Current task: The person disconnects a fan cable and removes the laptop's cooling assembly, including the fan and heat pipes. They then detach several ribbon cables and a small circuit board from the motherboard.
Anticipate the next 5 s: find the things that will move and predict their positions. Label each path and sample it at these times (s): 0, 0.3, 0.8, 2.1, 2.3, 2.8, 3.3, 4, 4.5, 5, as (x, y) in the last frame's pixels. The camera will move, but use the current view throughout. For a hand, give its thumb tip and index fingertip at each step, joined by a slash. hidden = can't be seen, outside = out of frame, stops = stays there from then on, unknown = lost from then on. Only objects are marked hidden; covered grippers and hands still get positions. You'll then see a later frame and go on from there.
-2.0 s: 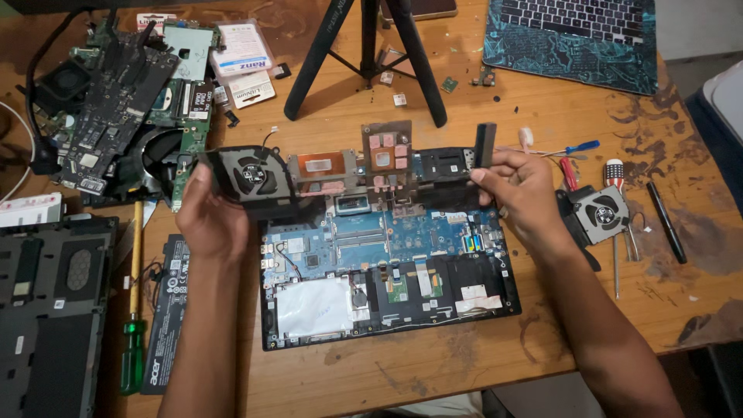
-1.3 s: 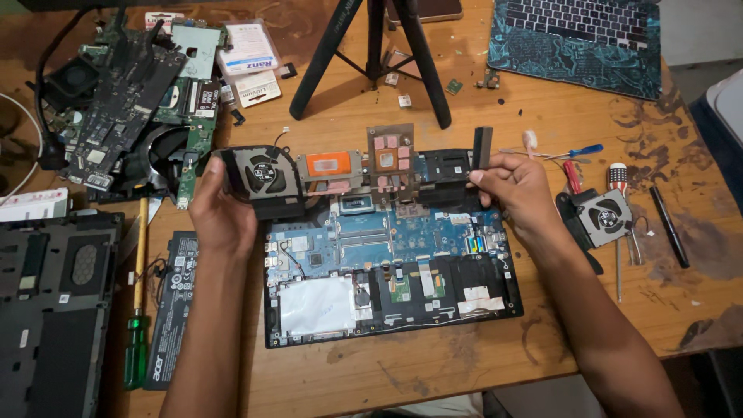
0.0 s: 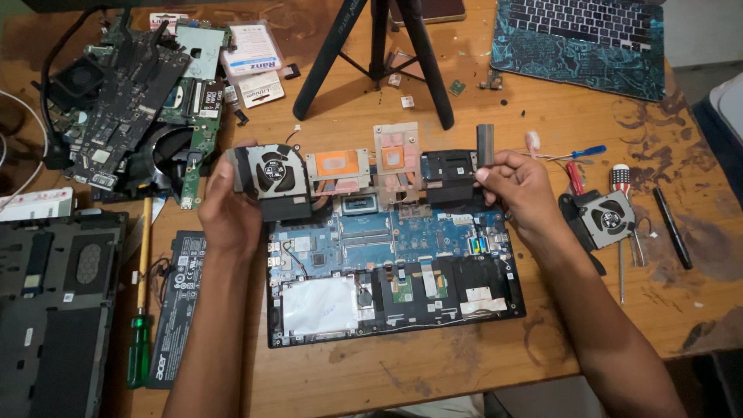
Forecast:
laptop cooling assembly with fan and copper heat pipes: (362, 174) (363, 174) (364, 175) (364, 177) (365, 177) (363, 176) (357, 183) (351, 210) (358, 179) (362, 182)
left hand: (225, 163)/(251, 143) (234, 165)/(255, 146) (240, 167)/(257, 152) (243, 169)/(249, 153) (243, 168)/(249, 152) (245, 168)/(250, 153) (175, 170)/(228, 177) (144, 183)/(207, 202) (219, 164)/(240, 156) (225, 164)/(245, 158)
right hand: (481, 173)/(485, 168) (482, 173)/(485, 170) (482, 172)/(483, 169) (481, 174)/(482, 169) (482, 173)/(482, 169) (482, 172)/(484, 165) (486, 175)/(489, 167) (479, 193)/(488, 187) (484, 180)/(487, 158) (489, 172)/(476, 172)

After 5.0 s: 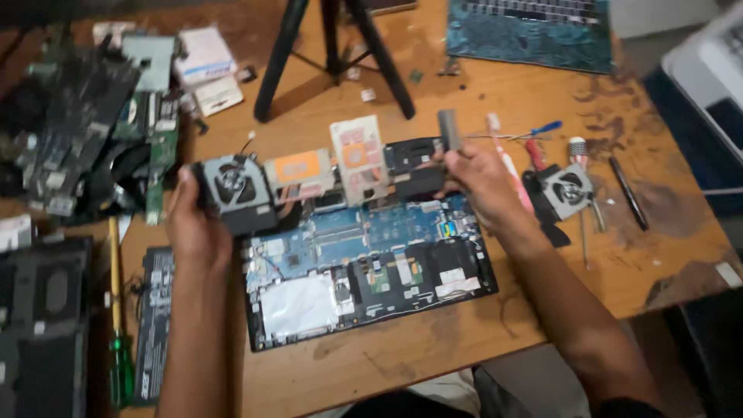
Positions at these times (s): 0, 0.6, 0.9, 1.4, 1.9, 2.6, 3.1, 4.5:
laptop cooling assembly with fan and copper heat pipes: (326, 176) (357, 180) (395, 199) (379, 193) (200, 269) outside outside (16, 355)
left hand: (183, 170)/(204, 162) (173, 170)/(224, 155) (243, 181)/(276, 165) (260, 214)/(263, 193) (115, 400)/(106, 380) outside outside (253, 210)/(241, 210)
right hand: (449, 156)/(438, 158) (484, 177)/(461, 163) (513, 211)/(494, 196) (507, 186)/(496, 174) (304, 168)/(295, 163) (248, 218)/(237, 197) (481, 137)/(476, 132) (449, 157)/(447, 156)

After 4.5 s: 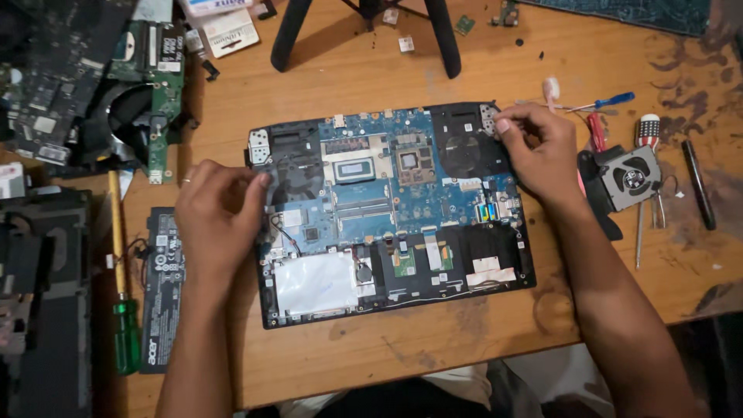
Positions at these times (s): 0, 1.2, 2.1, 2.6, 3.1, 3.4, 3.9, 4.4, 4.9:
left hand: (266, 178)/(252, 178) (274, 182)/(262, 179) (291, 191)/(279, 186) (294, 192)/(282, 187) (295, 193)/(284, 187) (296, 194)/(284, 189) stops
right hand: (502, 123)/(500, 120) (504, 120)/(502, 118) (431, 192)/(422, 155) (431, 186)/(421, 150) (433, 183)/(423, 152) (434, 185)/(424, 154) (433, 182)/(423, 155) (437, 180)/(427, 158) (438, 172)/(428, 157)

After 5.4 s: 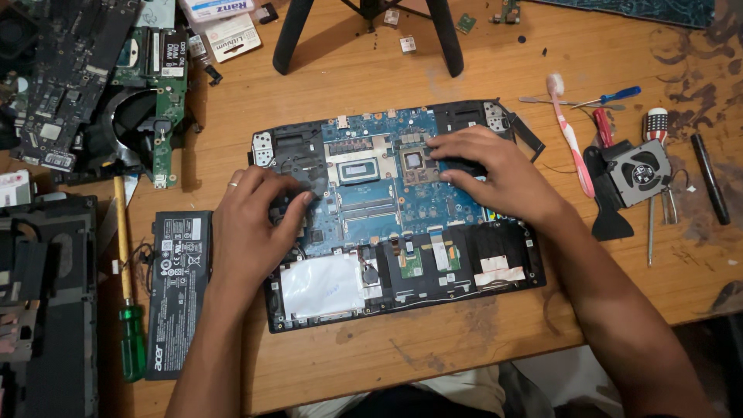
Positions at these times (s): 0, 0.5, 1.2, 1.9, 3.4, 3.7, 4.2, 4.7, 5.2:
left hand: (307, 195)/(296, 189) (307, 196)/(296, 190) (310, 198)/(299, 193) (307, 199)/(296, 191) (307, 200)/(295, 192) (292, 195)/(282, 191) (285, 191)/(275, 188) (284, 192)/(275, 190) (125, 174)/(122, 180)
right hand: (445, 177)/(435, 156) (446, 179)/(433, 158) (444, 178)/(434, 156) (526, 103)/(531, 103) (497, 198)/(502, 190) (502, 200)/(492, 189) (491, 196)/(494, 182) (452, 225)/(454, 215) (445, 241)/(443, 227)

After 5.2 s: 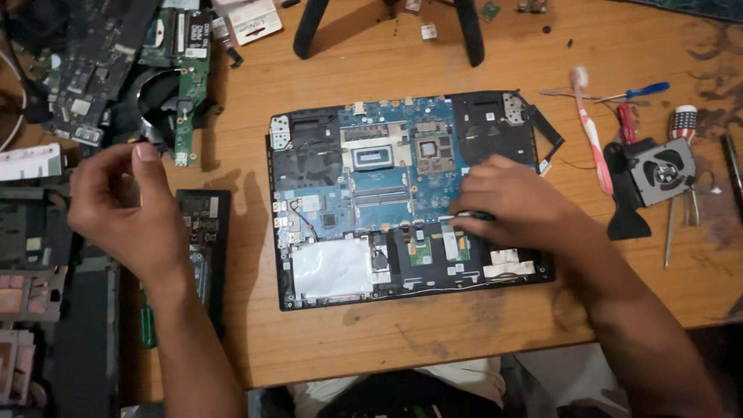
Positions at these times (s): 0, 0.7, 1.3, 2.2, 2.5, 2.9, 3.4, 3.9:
left hand: (145, 148)/(142, 155) (283, 194)/(282, 185) (295, 202)/(292, 192) (285, 203)/(281, 200) (266, 244)/(270, 242) (275, 247)/(275, 242) (296, 248)/(282, 248) (292, 248)/(283, 243)
right hand: (456, 228)/(455, 214) (455, 225)/(455, 216) (457, 227)/(457, 214) (458, 222)/(457, 211) (461, 212)/(463, 202) (531, 147)/(538, 140) (580, 109)/(585, 109) (517, 147)/(522, 143)

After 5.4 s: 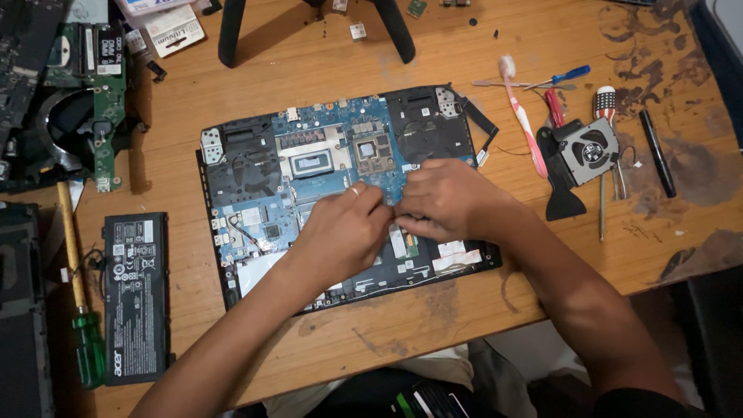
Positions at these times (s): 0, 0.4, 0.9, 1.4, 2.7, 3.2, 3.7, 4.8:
left hand: (384, 229)/(380, 225) (382, 228)/(381, 221) (380, 236)/(395, 218) (387, 253)/(397, 242) (390, 244)/(393, 229) (384, 244)/(389, 230) (380, 254)/(382, 246) (384, 252)/(389, 240)
right hand: (402, 225)/(412, 215) (406, 224)/(413, 215) (413, 184)/(415, 176) (414, 181)/(415, 175) (412, 185)/(414, 178) (411, 185)/(413, 178) (412, 189)/(414, 182) (411, 223)/(411, 220)

